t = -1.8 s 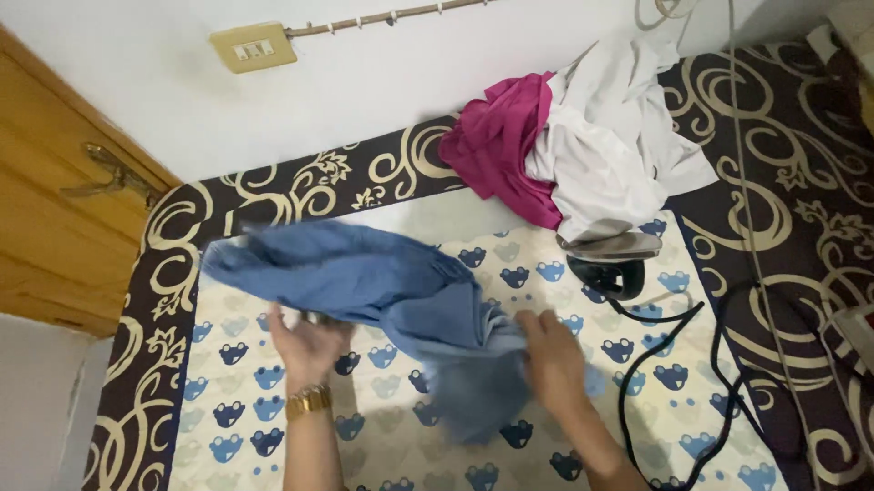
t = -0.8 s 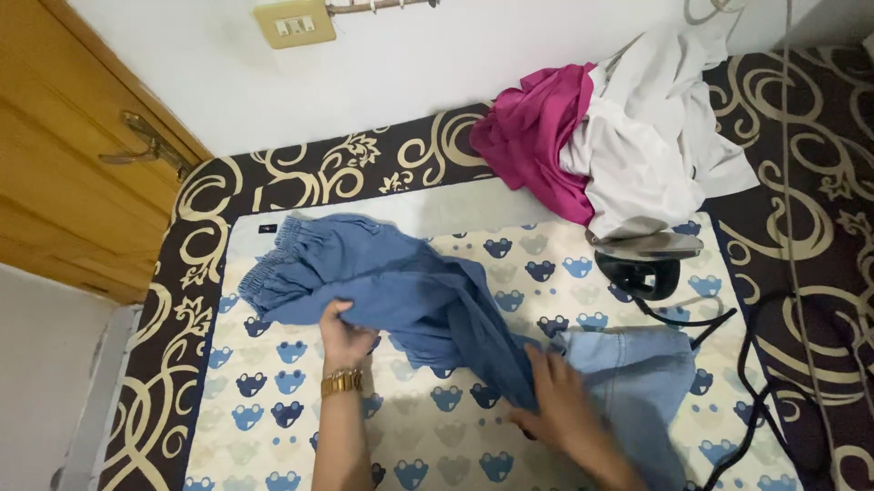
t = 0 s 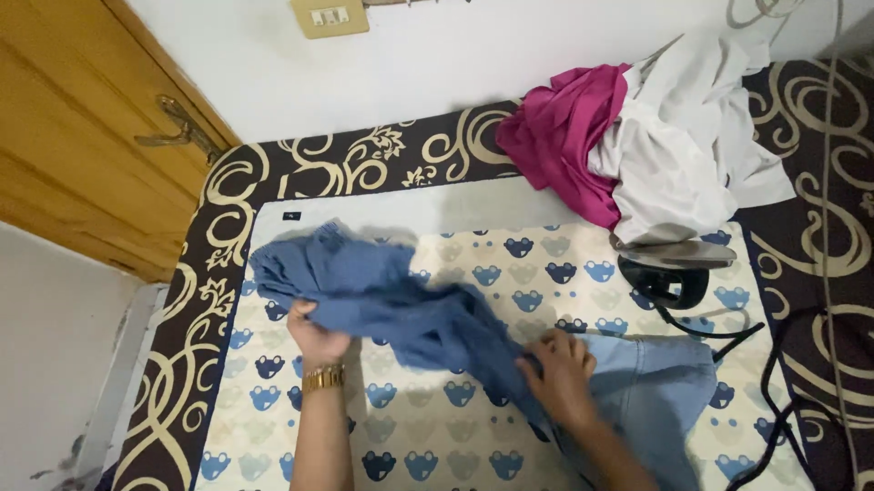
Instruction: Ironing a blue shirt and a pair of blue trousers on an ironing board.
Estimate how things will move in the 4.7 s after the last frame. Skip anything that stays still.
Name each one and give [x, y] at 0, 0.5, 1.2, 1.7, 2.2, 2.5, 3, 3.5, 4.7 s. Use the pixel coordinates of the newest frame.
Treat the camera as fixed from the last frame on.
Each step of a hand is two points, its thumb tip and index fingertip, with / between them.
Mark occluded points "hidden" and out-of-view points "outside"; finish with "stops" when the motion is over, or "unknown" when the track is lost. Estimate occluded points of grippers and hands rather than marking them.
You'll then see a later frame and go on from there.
blue trousers: [451, 327] [459, 334] [456, 333] [438, 324] [420, 380] [432, 347] [419, 356] [439, 377] [444, 385]
left hand: [311, 304]/[324, 278] [332, 280]/[316, 271] [442, 372]/[428, 357] [350, 358]/[315, 365] [393, 351]/[384, 320] [430, 284]/[434, 251] [290, 177]/[293, 167] [285, 344]/[271, 322] [324, 249]/[323, 242]
right hand: [519, 366]/[524, 347] [532, 350]/[561, 320] [586, 301]/[591, 299] [578, 198]/[582, 205] [527, 324]/[567, 287] [579, 353]/[577, 316] [804, 321]/[799, 305] [666, 455]/[654, 447] [532, 347]/[529, 341]

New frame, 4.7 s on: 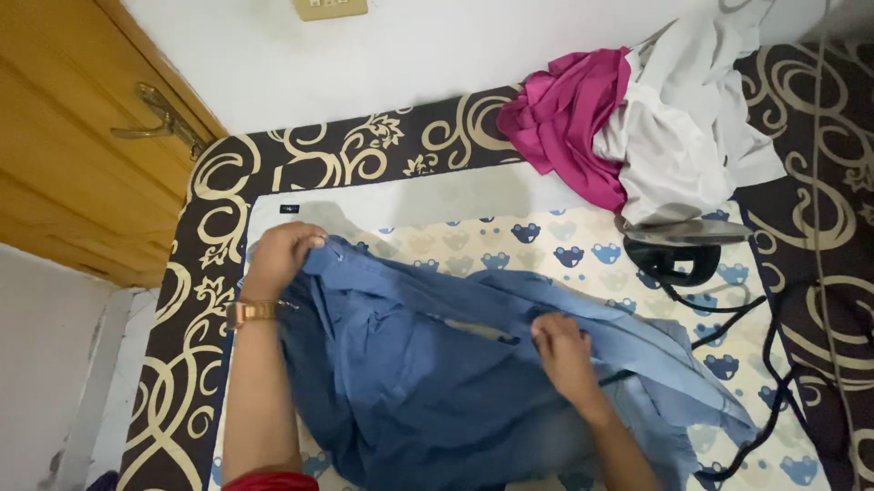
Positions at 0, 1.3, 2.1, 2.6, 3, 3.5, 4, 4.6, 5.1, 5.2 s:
blue trousers: [451, 375] [456, 399] [466, 394] [458, 334] [438, 322] [455, 336] [448, 345] [428, 316] [411, 319] [388, 308]
black corded iron: [677, 252] [677, 252] [727, 274] [740, 265] stops
left hand: [324, 241]/[322, 233] [332, 437]/[328, 409] [425, 320]/[428, 271] [403, 237]/[407, 227] [470, 318]/[476, 305] [559, 390]/[544, 383] [383, 236]/[373, 235] [274, 337]/[276, 297] [166, 310]/[168, 323] [110, 303]/[116, 310]
right hand: [535, 335]/[532, 329] [676, 322]/[702, 310] [713, 302]/[738, 292] [654, 275]/[683, 257] [605, 324]/[638, 337] [686, 333]/[703, 317] [605, 220]/[612, 208] [518, 364]/[524, 341] [522, 396]/[518, 376] [519, 410]/[524, 403]

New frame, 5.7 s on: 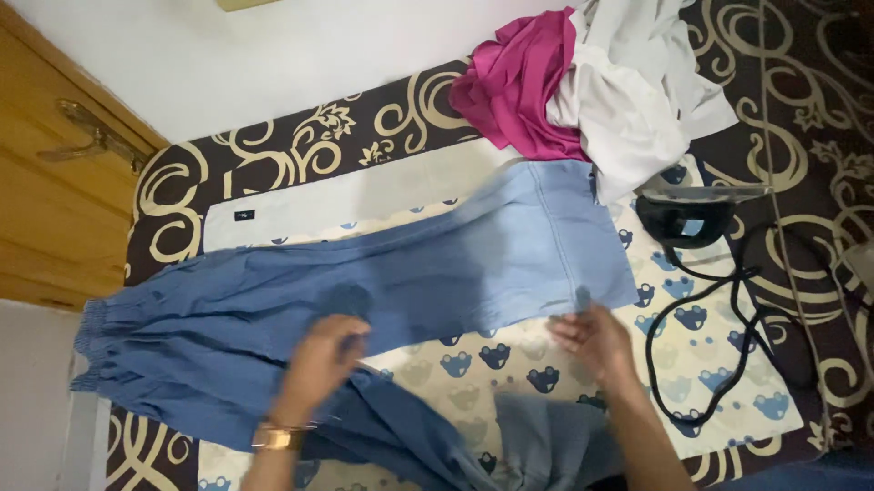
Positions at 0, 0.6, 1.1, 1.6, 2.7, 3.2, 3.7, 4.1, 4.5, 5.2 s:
blue trousers: [348, 307] [359, 310] [354, 311] [370, 304] [381, 311] [383, 305] [374, 317] [381, 319] [363, 318] [363, 318]
black corded iron: [690, 214] [690, 214] [690, 214] [690, 214] [690, 214] [690, 214] [690, 214] [690, 214] [684, 204] [582, 279]
magenta garment: [516, 86] [516, 86] [510, 92] [506, 59] [526, 105] stops
white garment: [635, 85] [635, 85] [625, 92] [637, 36] [640, 98] stops
left hand: [358, 347]/[363, 327] [428, 398]/[426, 384] [462, 392]/[443, 379] [554, 290]/[552, 249] [512, 358]/[513, 344] [485, 361]/[491, 339] [425, 385]/[429, 370] [538, 372]/[530, 308] [538, 344]/[524, 301] [442, 285]/[435, 255]
right hand: [592, 301]/[575, 312] [588, 313]/[630, 306] [553, 152]/[565, 132] [548, 25]/outside [543, 303]/[536, 268] [645, 346]/[604, 316] [655, 342]/[642, 324] [595, 345]/[594, 334] [683, 230]/[699, 222] [540, 290]/[574, 280]

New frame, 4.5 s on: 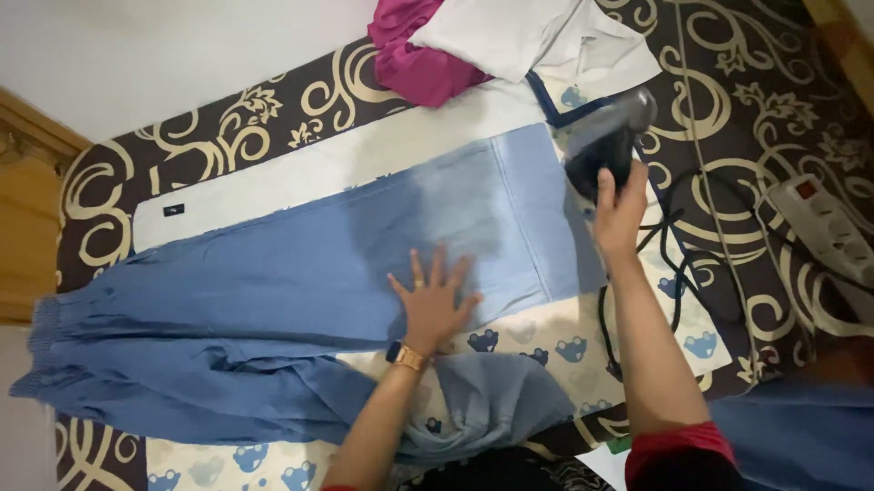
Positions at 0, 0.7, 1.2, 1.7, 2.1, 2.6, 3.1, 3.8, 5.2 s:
black corded iron: [605, 143] [515, 229] [549, 274] [476, 299] [529, 278] [525, 284] [539, 282] [511, 265] [471, 303]
left hand: [482, 297]/[466, 257] [386, 251]/[375, 222] [383, 247]/[358, 215] [378, 243]/[356, 213] [373, 246]/[350, 215] [361, 244]/[349, 216] [375, 277]/[373, 270] [330, 473]/[318, 469] [353, 353]/[355, 347]
right hand: [605, 169]/[621, 159] [476, 244]/[507, 231] [529, 280]/[539, 276] [455, 300]/[472, 304] [510, 268]/[526, 276] [505, 280]/[527, 284] [523, 289]/[534, 289] [495, 262]/[501, 241] [449, 324]/[474, 298]

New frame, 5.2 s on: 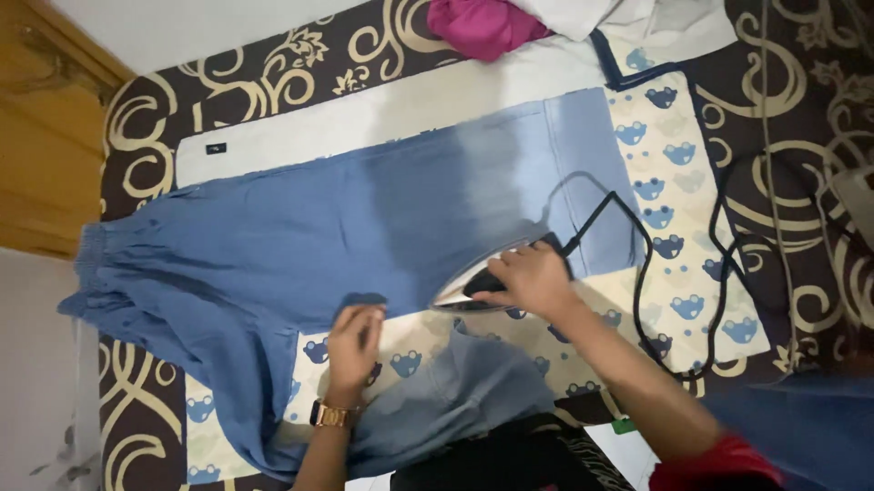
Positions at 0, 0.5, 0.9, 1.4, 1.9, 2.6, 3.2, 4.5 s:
black corded iron: [501, 277] [489, 276] [545, 263] [455, 292] [569, 238] [486, 263] [522, 259] [574, 252]
left hand: [377, 314]/[380, 309] [332, 300]/[332, 302] [378, 294]/[350, 284] [345, 295]/[327, 267] [358, 293]/[322, 267] [353, 288]/[324, 265] [354, 288]/[323, 263] [468, 272]/[438, 241]
right hand: [476, 296]/[505, 272] [459, 283]/[496, 269] [519, 267]/[556, 258] [431, 301]/[459, 286] [544, 231]/[585, 231] [457, 257]/[493, 251] [495, 252]/[531, 249] [562, 241]/[598, 240]

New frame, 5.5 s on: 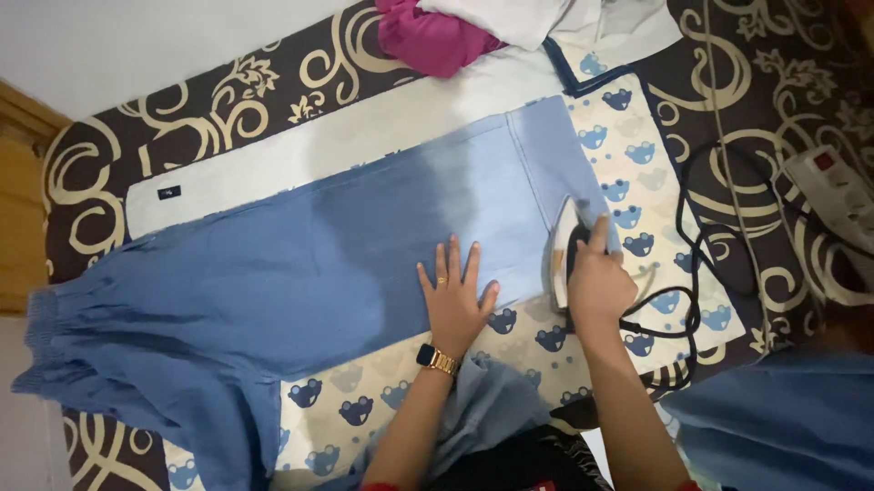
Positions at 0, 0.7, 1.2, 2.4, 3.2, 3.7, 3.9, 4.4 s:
black corded iron: [576, 252] [577, 236] [587, 236] [575, 222] [529, 160] [527, 176] [543, 228] [536, 233]
left hand: [496, 282]/[474, 244] [496, 282]/[476, 244] [496, 282]/[475, 244] [493, 278]/[470, 241] [513, 292]/[460, 243] [491, 283]/[465, 244] [477, 280]/[454, 239] [470, 283]/[445, 240]
right hand: [573, 244]/[598, 217] [595, 225]/[615, 190] [607, 228]/[629, 191] [562, 203]/[591, 201] [503, 171]/[538, 152] [502, 170]/[530, 159] [520, 230]/[547, 216] [519, 227]/[552, 223]

